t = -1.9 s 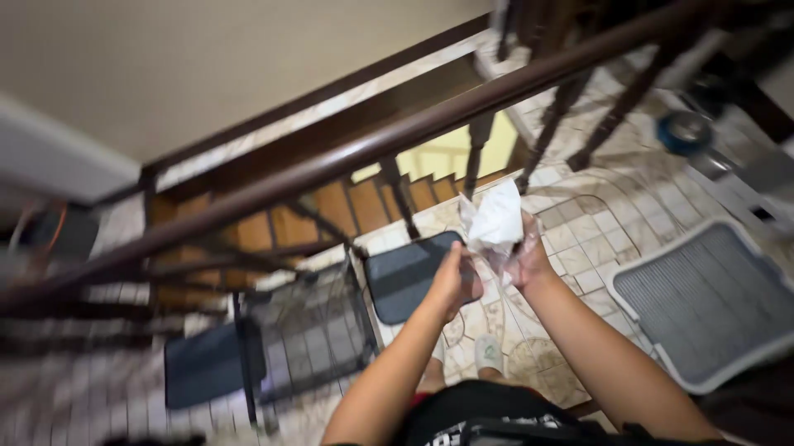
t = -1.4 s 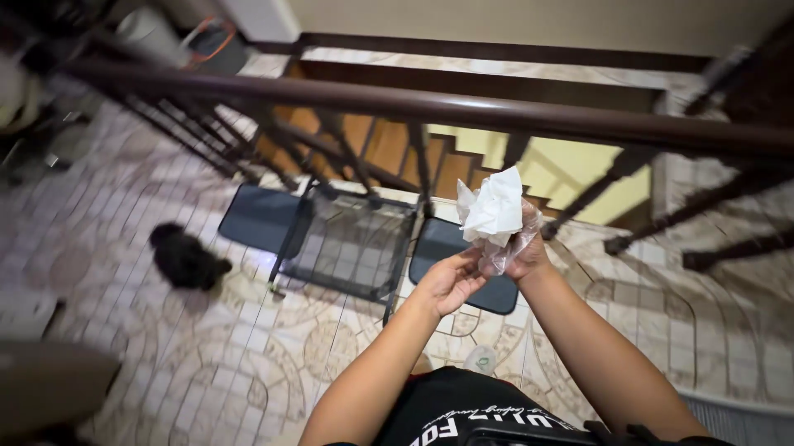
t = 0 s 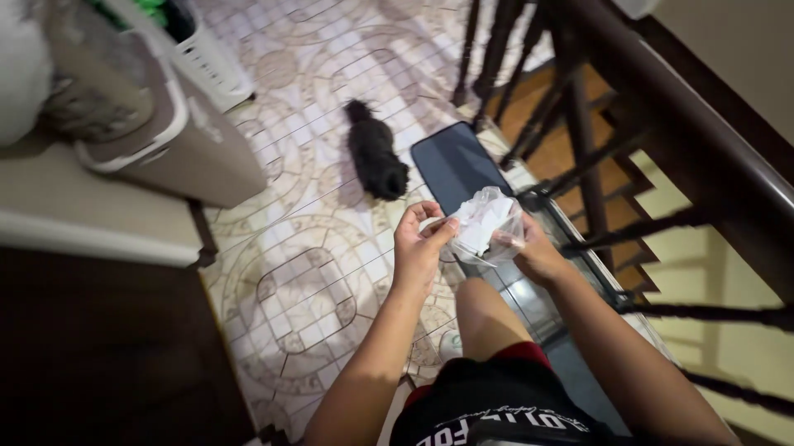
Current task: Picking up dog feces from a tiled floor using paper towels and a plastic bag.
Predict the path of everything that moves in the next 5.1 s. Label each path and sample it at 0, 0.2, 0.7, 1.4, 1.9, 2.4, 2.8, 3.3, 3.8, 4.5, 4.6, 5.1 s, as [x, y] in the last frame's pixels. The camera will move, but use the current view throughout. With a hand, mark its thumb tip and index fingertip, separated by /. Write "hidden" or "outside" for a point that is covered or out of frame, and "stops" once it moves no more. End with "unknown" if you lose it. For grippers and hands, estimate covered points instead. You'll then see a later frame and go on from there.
clear plastic bag with paper towel wad: [484, 225] [432, 216] [319, 127] outside outside outside outside outside outside outside outside outside
left hand: [454, 224]/[439, 209] [404, 209]/[389, 197] [295, 132]/[281, 121] outside outside outside outside outside outside outside outside outside
right hand: [496, 234]/[490, 209] [442, 218]/[436, 191] [340, 125]/[339, 120] outside outside outside outside outside outside outside outside outside

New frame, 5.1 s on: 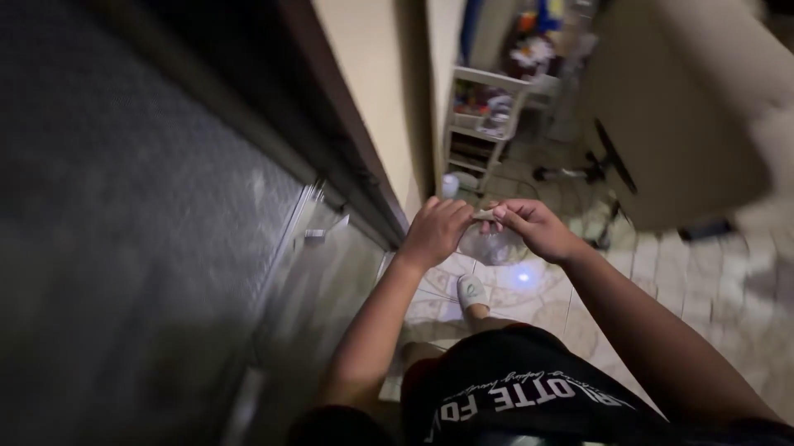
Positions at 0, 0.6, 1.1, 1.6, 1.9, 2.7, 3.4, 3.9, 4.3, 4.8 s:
clear plastic bag with paper towel wad: [489, 240] [503, 266] [529, 254] [537, 253] [536, 256] [554, 267] [565, 273] [555, 272] [559, 277] [531, 277]
left hand: [468, 224]/[473, 219] [498, 243]/[500, 240] [535, 239]/[532, 234] [550, 230]/[540, 228] [560, 218]/[547, 231] [569, 244]/[568, 246] [566, 245]/[573, 248] [568, 253]/[574, 242] [566, 254]/[570, 247] [552, 250]/[545, 243]
right hand: [497, 214]/[485, 228] [518, 245]/[523, 247] [536, 248]/[548, 244] [536, 249]/[551, 237] [553, 254]/[563, 242] [579, 269]/[576, 255] [583, 254]/[588, 248] [578, 258]/[574, 247] [577, 261]/[575, 254] [550, 262]/[544, 252]

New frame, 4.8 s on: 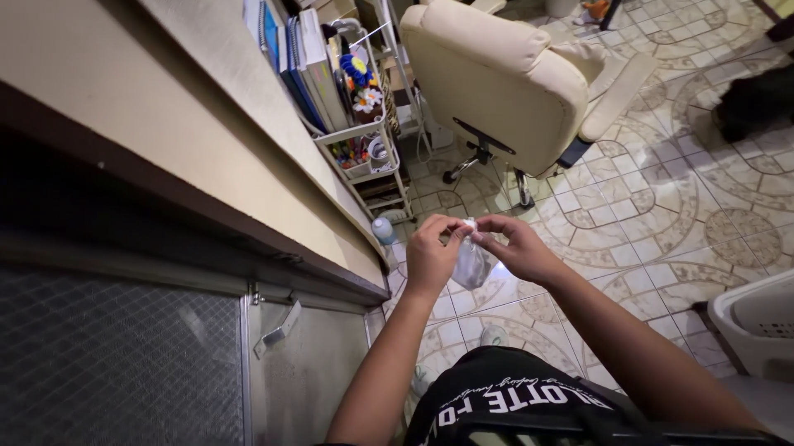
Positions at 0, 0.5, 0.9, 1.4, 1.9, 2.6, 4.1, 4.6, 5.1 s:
clear plastic bag with paper towel wad: [469, 258] [456, 255] [444, 266] [354, 291] [279, 321] [211, 313] hidden hidden hidden
metal mesh screen door: [198, 359] [198, 359] [198, 359] [99, 444] outside outside hidden hidden hidden
left hand: [468, 228]/[461, 225] [446, 237]/[439, 229] [433, 243]/[427, 243] [279, 310]/[241, 299] [145, 375]/[115, 366] [101, 393]/[69, 389] [526, 149]/[563, 140] [686, 29]/[732, 34] outside
right hand: [474, 237]/[467, 233] [455, 238]/[446, 236] [442, 247]/[441, 241] [364, 277]/[366, 272] [287, 310]/[294, 311] [233, 285]/[230, 274] [756, 158]/[711, 138] outside outside

